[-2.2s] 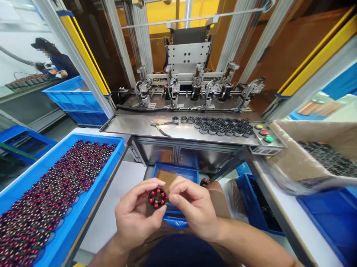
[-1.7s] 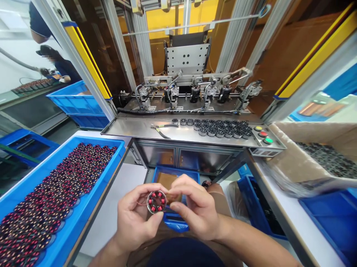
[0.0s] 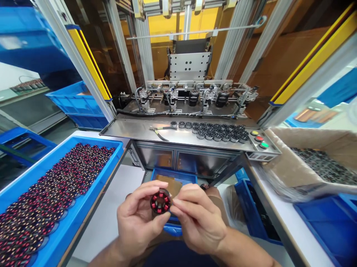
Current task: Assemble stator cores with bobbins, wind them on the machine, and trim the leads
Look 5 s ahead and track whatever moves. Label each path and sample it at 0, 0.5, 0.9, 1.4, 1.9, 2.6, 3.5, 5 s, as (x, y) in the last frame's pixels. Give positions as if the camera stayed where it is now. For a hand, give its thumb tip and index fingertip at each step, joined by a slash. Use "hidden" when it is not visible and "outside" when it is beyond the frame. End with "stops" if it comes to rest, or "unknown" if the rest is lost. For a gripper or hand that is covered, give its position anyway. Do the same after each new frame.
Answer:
wound stator with red coils: (161, 202) (161, 196) (160, 192) (157, 204) (159, 201) (164, 203) (159, 200) (155, 209)
left hand: (169, 213)/(159, 192) (164, 218)/(164, 189) (147, 205)/(161, 188) (141, 211)/(159, 196) (152, 221)/(146, 205) (158, 213)/(161, 195) (160, 216)/(149, 203) (137, 209)/(149, 190)
right hand: (177, 209)/(174, 204) (176, 199)/(171, 203) (174, 194)/(171, 202) (170, 203)/(166, 206) (171, 194)/(170, 202) (174, 223)/(172, 184) (167, 188)/(167, 196) (170, 197)/(164, 206)

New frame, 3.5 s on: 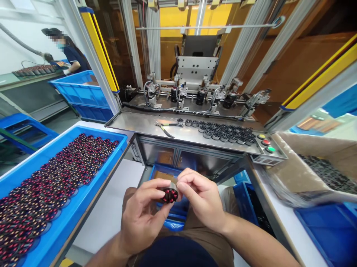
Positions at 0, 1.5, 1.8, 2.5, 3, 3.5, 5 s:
wound stator with red coils: (169, 195) (168, 203) (170, 198) (167, 196) (172, 194) (168, 178) (171, 187)
left hand: (168, 211)/(162, 197) (151, 202)/(161, 184) (164, 197)/(182, 198) (164, 194)/(177, 189) (170, 204)/(173, 183) (167, 188)/(164, 173) (173, 198)/(175, 177)
right hand: (178, 183)/(178, 192) (183, 192)/(178, 201) (185, 193)/(179, 201) (179, 187)/(178, 194) (184, 185)/(183, 193) (176, 191)/(179, 201) (184, 195)/(187, 201)

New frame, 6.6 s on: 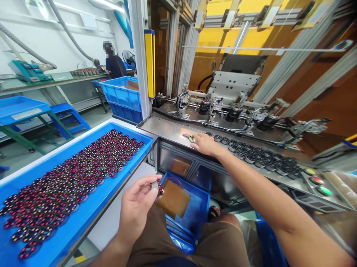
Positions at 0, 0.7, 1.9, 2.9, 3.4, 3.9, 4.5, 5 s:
wound stator with red coils: (157, 188) (183, 189) (211, 204) (209, 209) (211, 210) (215, 211) (214, 213) (209, 208)
green and black wire cutters: (191, 138) (213, 213) (232, 235) (227, 241) (227, 240) (230, 235) (226, 221) (242, 236)
left hand: (155, 190)/(155, 180) (184, 190)/(183, 180) (211, 212)/(210, 194) (204, 210)/(211, 206) (207, 214)/(214, 209) (210, 214)/(220, 212) (206, 222)/(220, 219) (203, 212)/(214, 206)
right hand: (192, 145)/(192, 139) (210, 228)/(207, 200) (229, 248)/(225, 219) (224, 252)/(221, 218) (224, 250)/(221, 218) (229, 249)/(230, 214) (229, 237)/(219, 206) (246, 264)/(228, 220)

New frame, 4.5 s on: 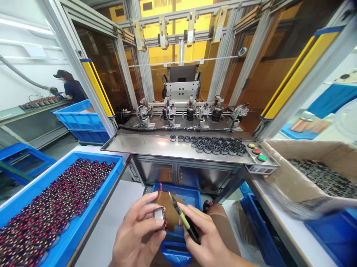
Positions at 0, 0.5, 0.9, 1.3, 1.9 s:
green and black wire cutters: (184, 218) (195, 228) (193, 242) (190, 239) (187, 235)
left hand: (158, 229)/(161, 222) (158, 220)/(160, 210) (158, 224)/(154, 210) (158, 225)/(157, 209) (157, 224)/(156, 207)
right hand: (189, 233)/(175, 207) (201, 254)/(182, 217) outside/(181, 227) outside/(178, 225) outside/(172, 226)

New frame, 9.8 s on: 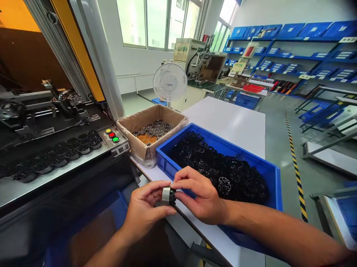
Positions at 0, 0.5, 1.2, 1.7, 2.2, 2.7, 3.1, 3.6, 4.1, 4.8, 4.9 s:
silver metal stator core: (166, 196) (162, 198) (161, 200) (158, 195) (162, 193) (161, 193) (161, 194) (161, 194) (159, 192) (161, 195) (162, 195)
black plastic bobbin: (172, 197) (167, 200) (167, 202) (165, 199) (161, 190) (163, 190) (157, 194) (157, 194) (155, 192) (156, 195) (158, 196)
black plastic bobbin: hidden hidden hidden hidden hidden hidden hidden (191, 155) (170, 194) stops
left hand: (177, 213)/(170, 185) (173, 215)/(166, 187) (173, 216)/(167, 187) (167, 203)/(161, 184) (164, 195)/(167, 184) (167, 196)/(168, 185) (168, 200)/(163, 183) (168, 205)/(164, 182) (168, 206)/(165, 180) (172, 207)/(166, 184) (172, 207)/(166, 183)
right hand: (177, 193)/(170, 189) (173, 206)/(165, 193) (172, 216)/(168, 192) (165, 211)/(167, 190) (162, 203)/(161, 182) (195, 148)/(195, 145) (192, 152)/(193, 148) (188, 155)/(189, 152) (177, 188)/(177, 187) (173, 202)/(166, 188) (174, 201)/(166, 190)

